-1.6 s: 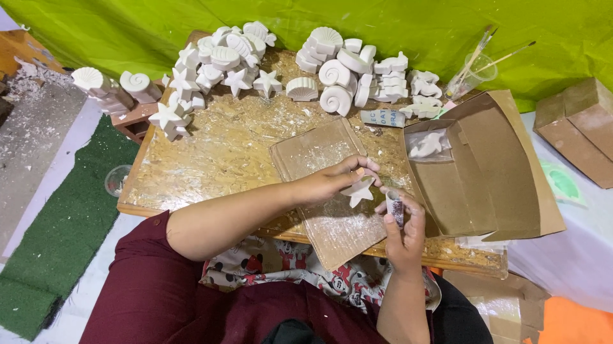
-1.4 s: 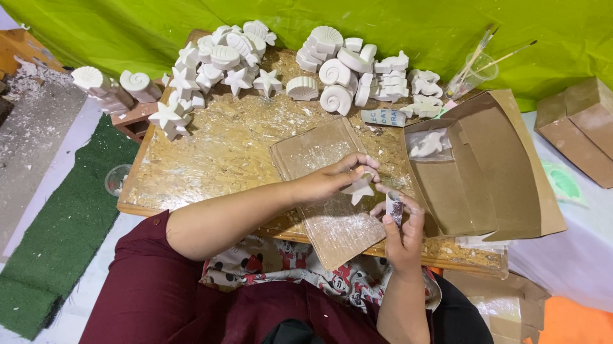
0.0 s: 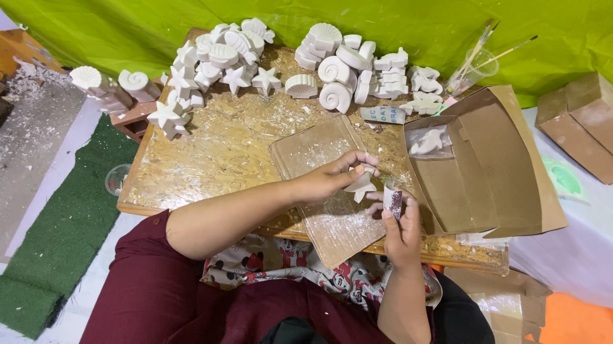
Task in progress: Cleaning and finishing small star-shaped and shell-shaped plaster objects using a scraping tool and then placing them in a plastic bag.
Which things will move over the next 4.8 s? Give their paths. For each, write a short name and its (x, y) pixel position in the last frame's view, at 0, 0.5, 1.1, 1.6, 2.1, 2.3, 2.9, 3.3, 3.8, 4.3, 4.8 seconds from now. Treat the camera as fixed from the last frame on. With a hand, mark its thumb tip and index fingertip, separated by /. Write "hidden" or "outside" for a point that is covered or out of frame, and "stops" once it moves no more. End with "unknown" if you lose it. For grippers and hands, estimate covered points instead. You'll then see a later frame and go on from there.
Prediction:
white plaster star: (361, 185) (362, 186) (359, 192) (357, 188) (357, 184) (361, 174) stops
folded sandpaper scraper: (393, 202) (394, 203) (394, 203) (377, 202) (385, 200) (387, 203) (375, 193) (368, 204) (365, 204) (369, 198) (374, 197)
left hand: (361, 166)/(376, 161) (362, 167)/(376, 161) (358, 175)/(370, 167) (366, 182)/(367, 172) (357, 186)/(364, 177) (359, 172)/(361, 159) (359, 169)/(358, 155) (357, 165)/(356, 148) (358, 165)/(355, 151) (358, 170)/(356, 154) (359, 171)/(358, 155)
right hand: (387, 209)/(392, 187) (388, 212)/(393, 189) (390, 209)/(401, 188) (369, 209)/(378, 191) (374, 205)/(389, 184) (379, 209)/(398, 185) (369, 204)/(360, 189) (361, 213)/(348, 203) (359, 211)/(347, 200) (363, 208)/(354, 194) (367, 206)/(357, 192)

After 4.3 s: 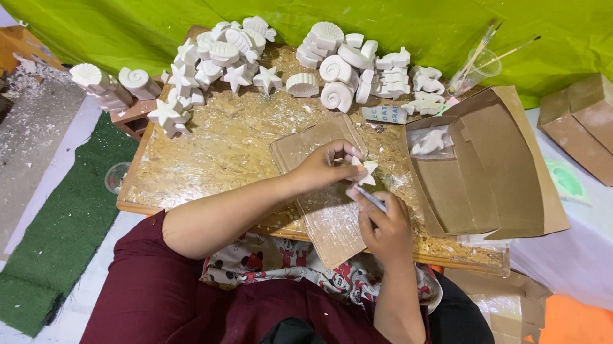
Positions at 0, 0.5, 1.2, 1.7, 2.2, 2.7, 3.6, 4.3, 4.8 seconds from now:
white plaster star: (364, 171) (366, 172) (365, 178) (364, 171) (365, 163) (359, 150) (363, 156) (362, 157) (364, 163)
folded sandpaper scraper: (370, 199) (375, 198) (381, 193) (376, 205) (379, 198) (370, 199) (366, 196) (380, 195) (368, 192)
left hand: (359, 170)/(358, 154) (361, 171)/(360, 156) (362, 171)/(361, 157) (362, 166)/(360, 151) (358, 163)/(359, 149) (352, 147)/(351, 134) (356, 155)/(359, 141) (355, 154)/(358, 141) (358, 163)/(360, 149)
right hand: (364, 208)/(355, 194) (368, 206)/(358, 193) (373, 205)/(369, 186) (368, 214)/(359, 201) (375, 209)/(374, 187) (370, 210)/(368, 189) (364, 207)/(363, 186) (376, 204)/(377, 181) (364, 203)/(362, 182)

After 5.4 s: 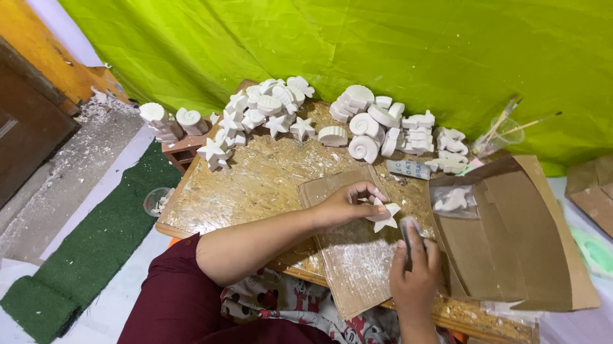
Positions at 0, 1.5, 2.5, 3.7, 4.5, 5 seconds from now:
white plaster star: (384, 216) (375, 201) (376, 201) (366, 180) (399, 175) (417, 172)
clear plastic bag: hidden (527, 315) outside hidden (397, 204) (400, 199)
left hand: (380, 213)/(383, 201) (370, 192)/(371, 183) (369, 193)/(372, 186) (360, 168)/(360, 169) (365, 174)/(378, 169) (383, 195)/(383, 207)
right hand: (398, 248)/(410, 224) (553, 310)/(565, 303) outside (358, 194)/(360, 170) (415, 177)/(410, 168) (443, 174)/(433, 164)

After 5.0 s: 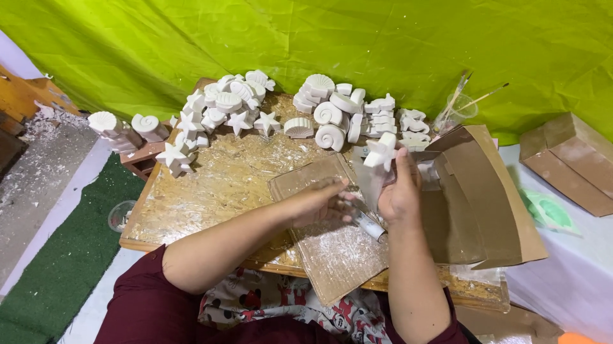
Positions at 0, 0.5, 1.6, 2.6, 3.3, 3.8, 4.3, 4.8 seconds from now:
white plaster star: (381, 153) (392, 161) (387, 160) (343, 178) (366, 158) (365, 159) (369, 158) (361, 161)
clear plastic bag: (369, 182) (369, 201) (344, 209) (336, 223) (352, 210) (344, 208) (338, 219) (336, 225)
left hand: (351, 180)/(354, 192) (352, 185)/(356, 165) (327, 157)/(325, 151) (321, 144)/(329, 158) (339, 184)/(336, 154) (331, 171)/(328, 163) (336, 179)/(331, 174) (339, 180)/(334, 176)
right hand: (406, 153)/(396, 143) (409, 161)/(386, 156) (406, 150)/(392, 147) (361, 165)/(348, 164) (386, 153)/(376, 155) (386, 155)/(378, 156) (391, 152)/(381, 148) (387, 155)/(376, 150)

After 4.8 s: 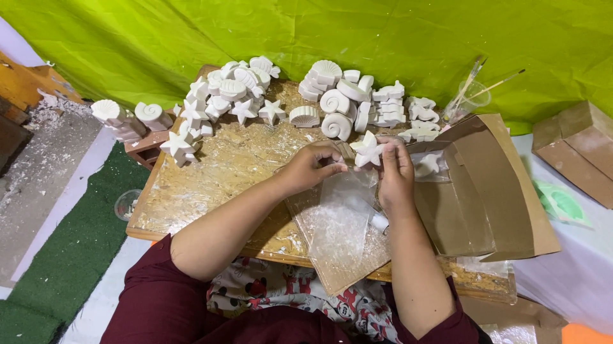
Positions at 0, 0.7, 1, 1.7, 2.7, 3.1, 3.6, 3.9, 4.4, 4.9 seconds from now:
white plaster star: (368, 150) (365, 151) (365, 152) (370, 152) (364, 160) (358, 172) (347, 185) (342, 193) (335, 195) (358, 161)
clear plastic bag: (342, 215) (341, 218) (337, 218) (343, 216) (337, 213) (331, 214) (324, 217) (320, 217) (324, 203) (344, 175)
left hand: (345, 170)/(340, 166) (350, 172)/(345, 169) (352, 174)/(346, 167) (346, 163)/(347, 163) (348, 170)/(348, 163) (347, 170)/(347, 166) (350, 177)/(350, 171) (347, 169)/(348, 164) (341, 153)/(339, 149) (346, 165)/(340, 142)
right hand: (395, 144)/(384, 139) (391, 145)/(378, 143) (393, 146)/(379, 141) (395, 145)/(381, 141) (381, 146)/(369, 145) (371, 152)/(364, 152) (354, 164)/(344, 167) (346, 176)/(339, 176) (328, 202)/(342, 186) (351, 167)/(362, 158)

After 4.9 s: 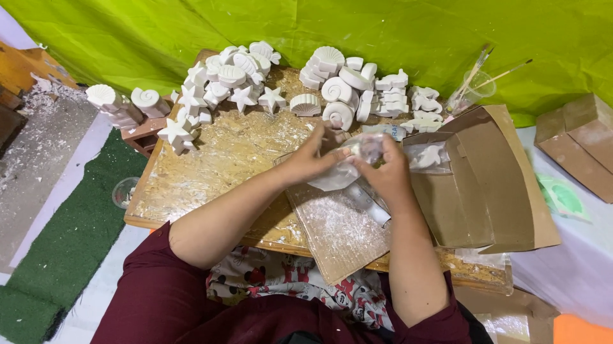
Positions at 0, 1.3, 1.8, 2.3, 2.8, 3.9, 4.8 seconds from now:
white plaster star: (359, 151) (356, 160) (346, 173) (350, 153) (341, 162) (347, 140) (354, 151)
clear plastic bag: (345, 164) (353, 167) (346, 170) (349, 142) (342, 143) (363, 113) (380, 128)
left hand: (347, 154)/(342, 131) (355, 176)/(355, 155) (349, 169)/(351, 153) (334, 138)/(338, 132) (335, 136)/(325, 133) (348, 168)/(343, 153) (347, 177)/(356, 148)
right hand: (352, 157)/(363, 148) (362, 150)/(377, 121) (374, 139)/(399, 115) (349, 158)/(361, 130) (340, 172)/(353, 140) (355, 152)/(377, 124) (355, 155)/(369, 142)

